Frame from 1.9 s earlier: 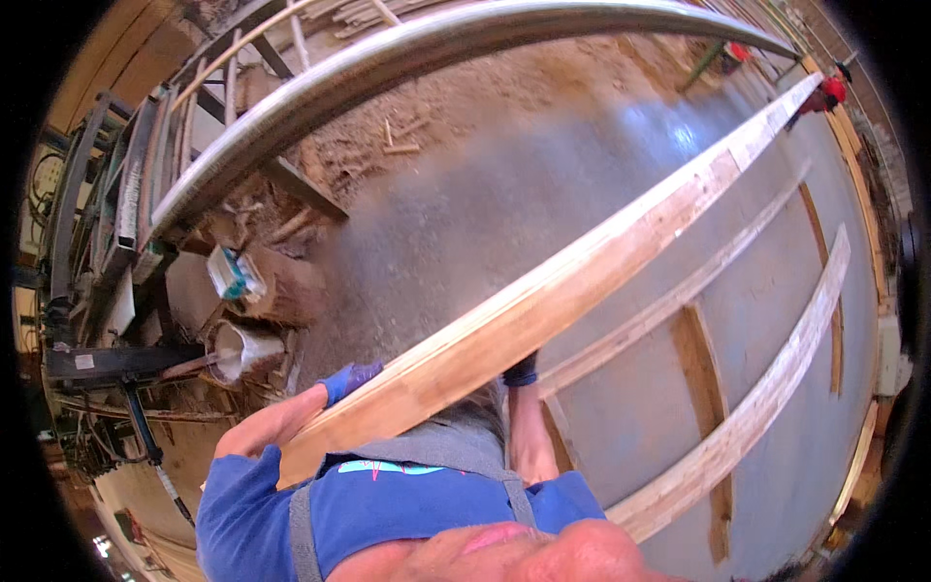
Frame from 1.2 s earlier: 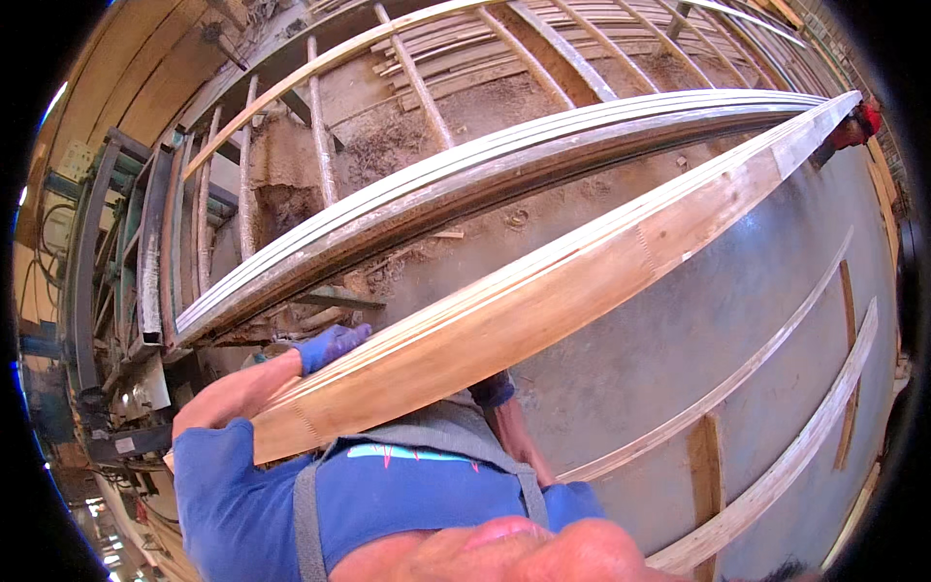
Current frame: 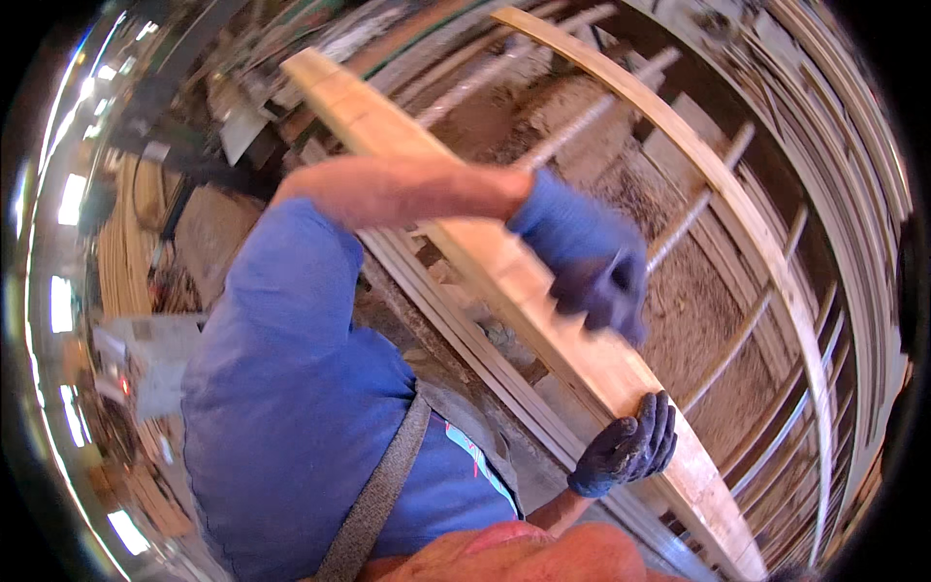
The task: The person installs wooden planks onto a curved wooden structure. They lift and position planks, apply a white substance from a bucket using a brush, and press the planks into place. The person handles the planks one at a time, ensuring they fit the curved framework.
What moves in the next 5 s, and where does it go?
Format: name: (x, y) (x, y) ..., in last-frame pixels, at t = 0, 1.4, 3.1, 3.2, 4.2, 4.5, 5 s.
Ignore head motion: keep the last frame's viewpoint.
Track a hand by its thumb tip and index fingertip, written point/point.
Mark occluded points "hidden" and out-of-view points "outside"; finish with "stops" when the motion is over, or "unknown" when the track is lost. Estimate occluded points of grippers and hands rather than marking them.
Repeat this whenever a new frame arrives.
bundle of long wooden planks: (611, 371) (553, 334) (479, 264) (487, 266) (522, 331) (468, 256) (464, 237)
left hand: (622, 329)/(593, 312) (529, 402)/(521, 389) (353, 119)/(360, 110) (350, 121)/(359, 110) (342, 126)/(344, 124) (340, 123)/(341, 122) (361, 94)/(365, 80)
right hand: (639, 413)/(655, 397) (632, 322)/(634, 315) (513, 229)/(536, 221) (508, 223)/(532, 217) (513, 244)/(511, 248) (534, 268)/(527, 237) (566, 277)/(573, 273)

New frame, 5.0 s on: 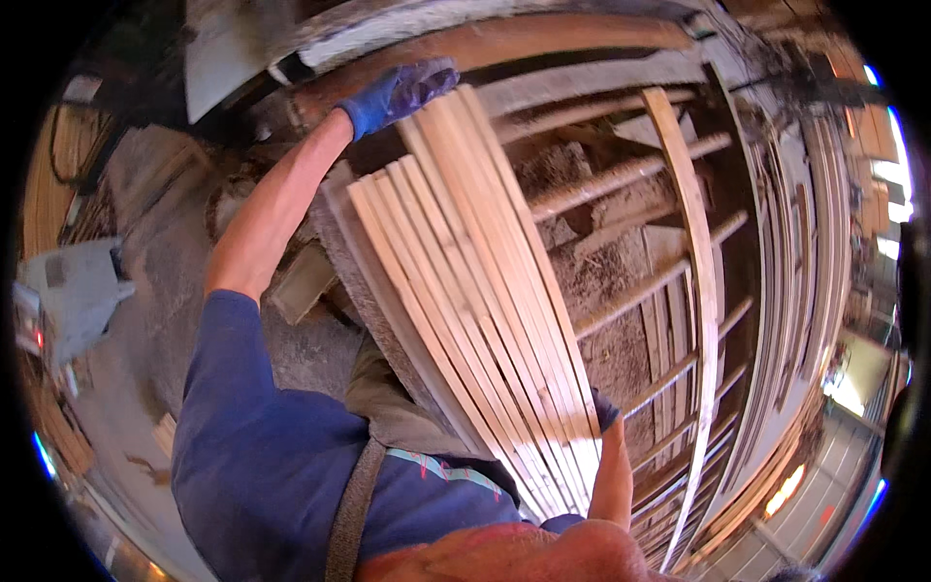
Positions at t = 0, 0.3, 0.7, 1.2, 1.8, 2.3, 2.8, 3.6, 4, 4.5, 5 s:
bundle of long wooden planks: (524, 386) (525, 411) (539, 453) (544, 458) (545, 432) (543, 456) (551, 445) (552, 426) stops
teal box-shaped glue applicator brush: (303, 282) (303, 282) (303, 282) (303, 282) (303, 282) (303, 282) (303, 282) (303, 282) (303, 267) (520, 515) (587, 492)
left hand: (431, 98)/(444, 76) (446, 99)/(462, 89) (437, 121)/(447, 99) (429, 72)/(435, 60) (454, 133)/(457, 101) (503, 153)/(493, 95) (527, 397)/(552, 348) (265, 414)/(272, 413) (282, 464)/(294, 468) (308, 410)/(316, 409) (335, 417)/(343, 419)
right hand: (573, 397)/(572, 381) (573, 406)/(566, 396) (578, 396)/(580, 377) (584, 375)/(575, 368) (611, 390)/(600, 390) (601, 413)/(600, 408) (608, 390)/(611, 382) (354, 307)/(354, 290) (327, 279)/(340, 272) (549, 492)/(547, 481) (592, 495)/(593, 482)

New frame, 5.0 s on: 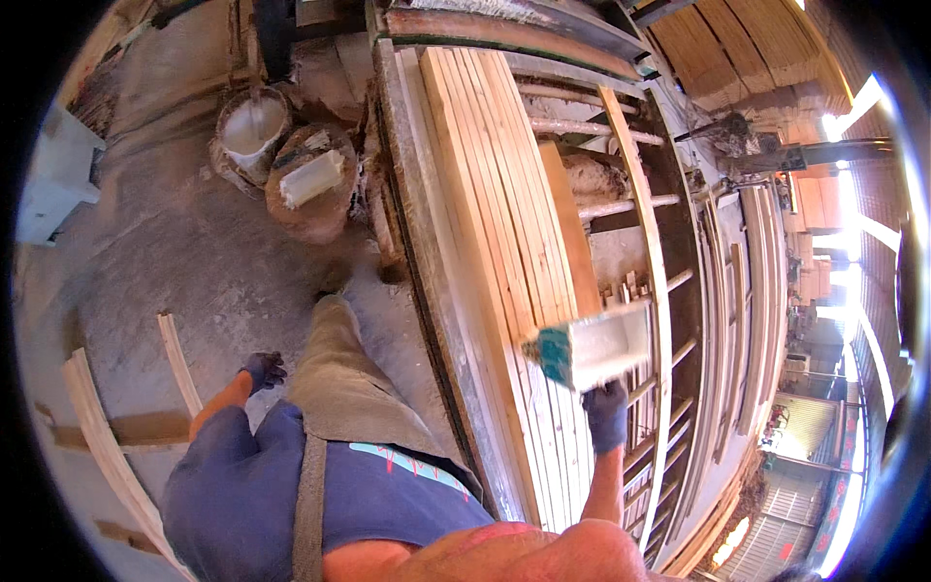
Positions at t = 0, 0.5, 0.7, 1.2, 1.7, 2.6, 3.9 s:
teal box-shaped glue applicator brush: (594, 349) (516, 30) (510, 35) (566, 400) (522, 206) hidden (599, 561)
left hand: (278, 353)/(284, 361) (253, 329)/(262, 339) (247, 320)/(258, 330) (291, 334)/(296, 342) (269, 331)/(275, 341) (267, 307)/(277, 311) (410, 545)/(410, 540)
right hand: (591, 387)/(589, 372) (522, 60)/(522, 74) (518, 63)/(515, 79) (560, 439)/(559, 430) (533, 257)/(532, 263) (531, 148)/(534, 159) (594, 554)/(593, 547)

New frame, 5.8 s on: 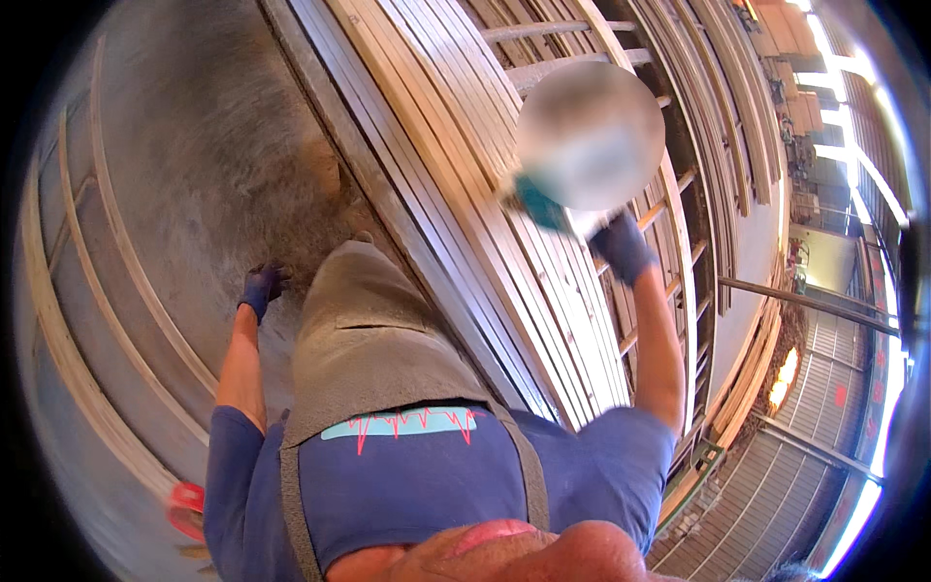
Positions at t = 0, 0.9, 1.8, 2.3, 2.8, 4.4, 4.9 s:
teal box-shaped glue applicator brush: (567, 182) (633, 407) (619, 462) (639, 507) (631, 519) (619, 490) (624, 525)
left hand: (273, 258)/(281, 260) (409, 427)/(409, 424) (455, 493)/(452, 489) (503, 505)/(498, 504) (489, 516)/(485, 515) (474, 491)/(470, 487) (499, 507)/(495, 507)
right hand: (588, 223)/(582, 205) (627, 429)/(628, 419) (628, 467)/(629, 461) (634, 514)/(637, 508) (630, 525)/(633, 520) (614, 489)/(613, 482) (626, 529)/(624, 524)

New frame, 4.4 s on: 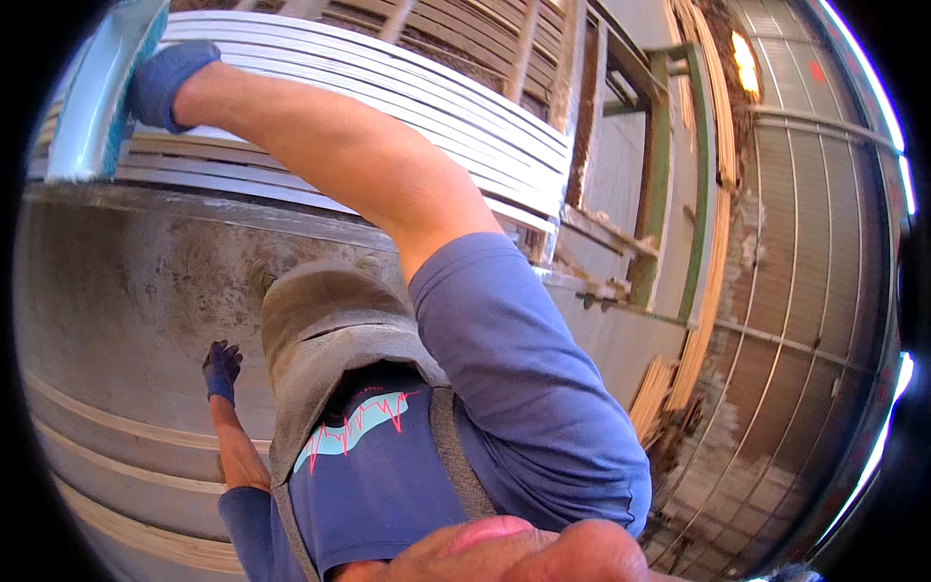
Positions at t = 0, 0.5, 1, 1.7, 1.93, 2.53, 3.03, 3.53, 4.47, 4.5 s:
teal box-shaped glue applicator brush: (105, 90) (607, 231) (553, 126) hidden hidden hidden hidden hidden hidden hidden
left hand: (218, 337)/(229, 336) (277, 342)/(286, 346) (266, 342)/(274, 343) (152, 353)/(162, 351) (91, 320)/(98, 315) (45, 345)/(48, 340) unknown
right hand: (155, 97)/(164, 90) (618, 238)/(604, 229) (566, 162)/(560, 146) (113, 68)/(122, 58) unknown

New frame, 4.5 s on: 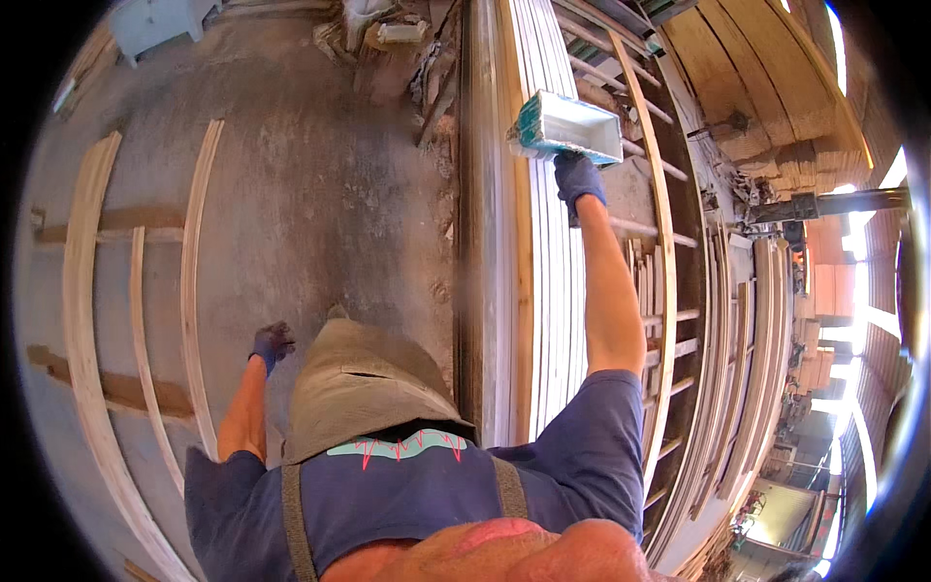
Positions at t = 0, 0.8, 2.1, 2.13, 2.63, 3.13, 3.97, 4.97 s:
teal box-shaped glue applicator brush: (570, 128) outside (412, 16) stops
left hand: (285, 319)/(292, 325) (288, 231)/(294, 241) (264, 108)/(268, 122) (267, 106)/(270, 121) (344, 63)/(339, 80) (364, 73)/(358, 82) (450, 51)/(451, 61) outside
right hand: (563, 156)/(565, 157) outside (412, 26)/(415, 33) (410, 25)/(412, 33) outside outside (341, 211)/(335, 213) (387, 178)/(391, 189)

